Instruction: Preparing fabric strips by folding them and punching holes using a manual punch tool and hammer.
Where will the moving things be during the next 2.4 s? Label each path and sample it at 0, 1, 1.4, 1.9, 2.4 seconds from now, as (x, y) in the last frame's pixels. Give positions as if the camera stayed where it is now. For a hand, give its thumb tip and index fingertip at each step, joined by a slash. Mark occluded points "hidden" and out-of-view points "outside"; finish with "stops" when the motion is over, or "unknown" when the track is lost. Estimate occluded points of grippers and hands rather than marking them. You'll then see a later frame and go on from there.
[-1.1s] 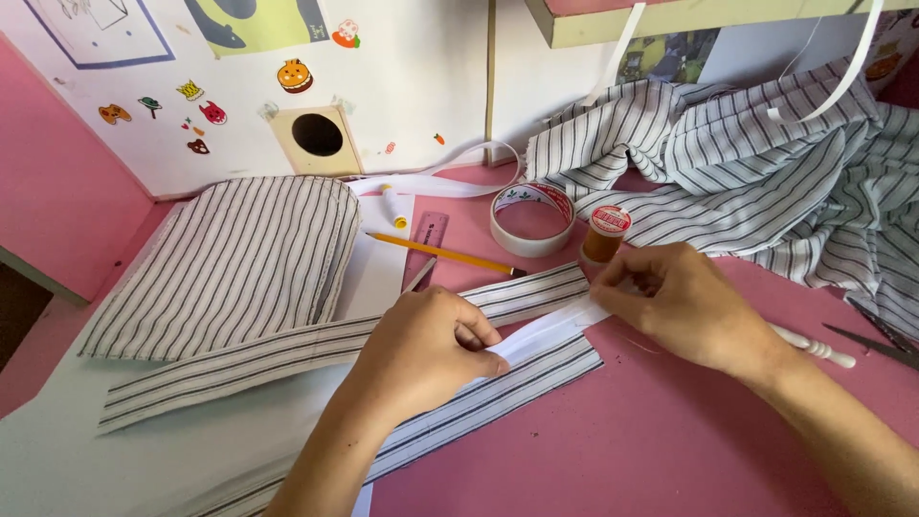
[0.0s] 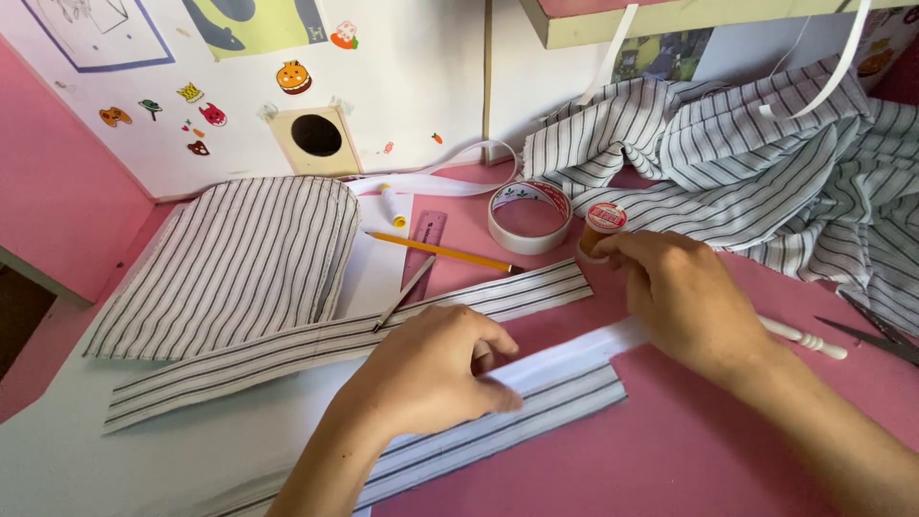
striped fabric strip: (445, 449) outside outside outside outside
white zipper strip: (546, 368) outside outside outside outside
left hand: (513, 410)/(513, 370) outside outside/(549, 476) outside outside/(573, 497)
right hand: (638, 269)/(592, 256) (778, 456)/(767, 437) outside outside outside

